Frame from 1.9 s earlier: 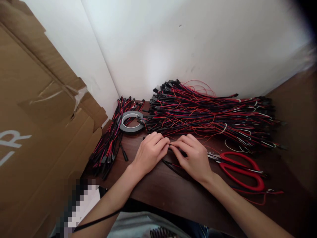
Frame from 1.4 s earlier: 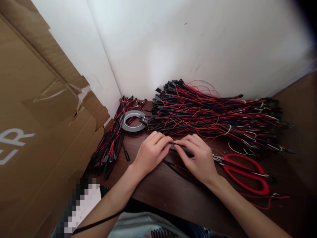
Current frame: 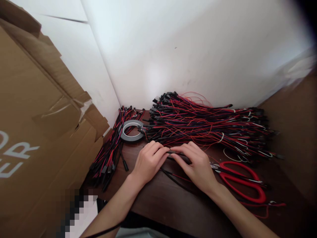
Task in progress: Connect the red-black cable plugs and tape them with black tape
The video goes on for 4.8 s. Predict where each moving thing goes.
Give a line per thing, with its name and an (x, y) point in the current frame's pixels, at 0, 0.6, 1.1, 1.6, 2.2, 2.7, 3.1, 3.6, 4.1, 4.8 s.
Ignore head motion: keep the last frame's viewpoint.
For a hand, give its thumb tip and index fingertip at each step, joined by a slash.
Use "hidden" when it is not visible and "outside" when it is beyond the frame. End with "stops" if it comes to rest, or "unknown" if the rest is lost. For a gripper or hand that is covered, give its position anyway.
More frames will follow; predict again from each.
red-black cable with black plug: (171, 153) (169, 159) stops
red-black cable with grey plug: (180, 177) (180, 177) (180, 177) (180, 177) (180, 177) (169, 169) (168, 171) (168, 173) (167, 173) (169, 165)
left hand: (168, 153)/(169, 151) (154, 157)/(156, 149) (149, 157)/(153, 153) (148, 157)/(152, 154) (147, 156)/(151, 153) (150, 166)/(152, 165) (150, 170)/(153, 166) (147, 167)/(151, 160) (147, 165)/(150, 162) (146, 162)/(147, 161)
right hand: (173, 154)/(170, 153) (174, 157)/(174, 159) (174, 160)/(173, 162) (174, 157)/(174, 161) (175, 157)/(175, 161) (177, 167)/(177, 171) (175, 169)/(176, 174) (174, 173)/(174, 177) (172, 175)/(173, 178) (175, 167)/(175, 168)

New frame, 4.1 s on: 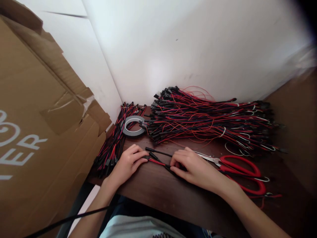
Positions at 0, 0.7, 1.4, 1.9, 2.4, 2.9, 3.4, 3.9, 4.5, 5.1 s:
black tape roll: (134, 126) (134, 126) (134, 126) (134, 126) (132, 123) (123, 116) (143, 141) (167, 115) (176, 118) (174, 127)
red-black cable with grey plug: (167, 166) (169, 158) (172, 157) (176, 157) (192, 165) stops
left hand: (148, 158)/(151, 155) (147, 156)/(148, 154) (146, 155)/(148, 154) (156, 155)/(162, 146) (143, 141)/(147, 133) (114, 112)/(117, 106) (111, 127)/(124, 142) (144, 103)/(157, 107) (152, 102)/(165, 113) (152, 104)/(164, 123)
right hand: (173, 167)/(173, 170) (175, 160)/(175, 161) (185, 154)/(193, 163) (183, 155)/(185, 163) (198, 165)/(190, 157) (195, 178)/(187, 170) (188, 155)/(180, 137) (193, 117)/(186, 116) (200, 122)/(203, 128) (192, 135)/(194, 136)

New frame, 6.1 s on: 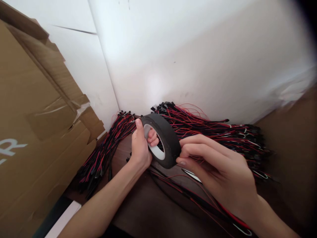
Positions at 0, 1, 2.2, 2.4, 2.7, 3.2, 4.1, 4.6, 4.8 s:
black tape roll: (160, 141) (162, 140) (159, 137) (158, 137) (156, 134) (159, 136) (140, 127) (166, 138) (175, 141)
left hand: (138, 114)/(149, 132) (137, 115)/(148, 134) (133, 115)/(144, 133) (133, 115)/(144, 133) (131, 113)/(143, 131) (135, 114)/(144, 132) (114, 110)/(133, 121) (145, 117)/(157, 130) (155, 123)/(170, 128)
right hand: (179, 157)/(180, 162) (184, 154)/(184, 151) (186, 148)/(181, 152) (186, 148)/(182, 154) (187, 150)/(183, 159) (187, 147)/(183, 151) (201, 142)/(202, 139) (191, 154)/(187, 160) (200, 146)/(202, 152)

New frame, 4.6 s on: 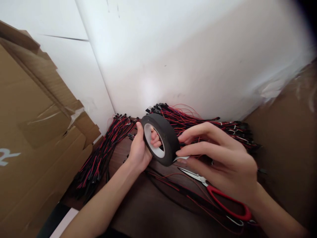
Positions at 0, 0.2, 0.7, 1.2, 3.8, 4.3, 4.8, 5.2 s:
black tape roll: (160, 139) (168, 142) (152, 186) (123, 228) (149, 195) stops
red-handled scissors: (217, 194) (217, 194) hidden hidden hidden hidden (222, 203) (221, 202)
left hand: (139, 120)/(152, 132) (149, 125)/(164, 129) (182, 212)/(171, 139) unknown
right hand: (182, 153)/(178, 158) (188, 145)/(189, 151) (160, 161)/(157, 170) (161, 175)/(165, 182) unknown

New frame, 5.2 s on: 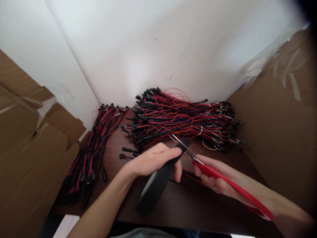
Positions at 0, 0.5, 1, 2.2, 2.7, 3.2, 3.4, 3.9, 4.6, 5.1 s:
black tape roll: (154, 188) (154, 188) (154, 188) (160, 191) stops
red-handled scissors: (218, 175) (218, 176) (218, 176) (216, 177) (206, 177) (207, 178) (209, 176) (210, 176) (209, 173) (209, 172)
left hand: (184, 150)/(179, 185) (183, 150)/(179, 185) (184, 152)/(179, 186) (189, 156)/(190, 160) (185, 144)/(178, 157) (184, 145)/(177, 161) (184, 145)/(178, 160) (185, 143)/(179, 157) stops
right hand: (202, 180)/(196, 177) (205, 181)/(197, 176) (211, 180)/(197, 176) (199, 176)/(193, 170) (190, 180)/(192, 168) (193, 184)/(194, 169) (194, 183)/(193, 167) (195, 181)/(192, 167) (195, 182)/(184, 158) (194, 179)/(185, 156)

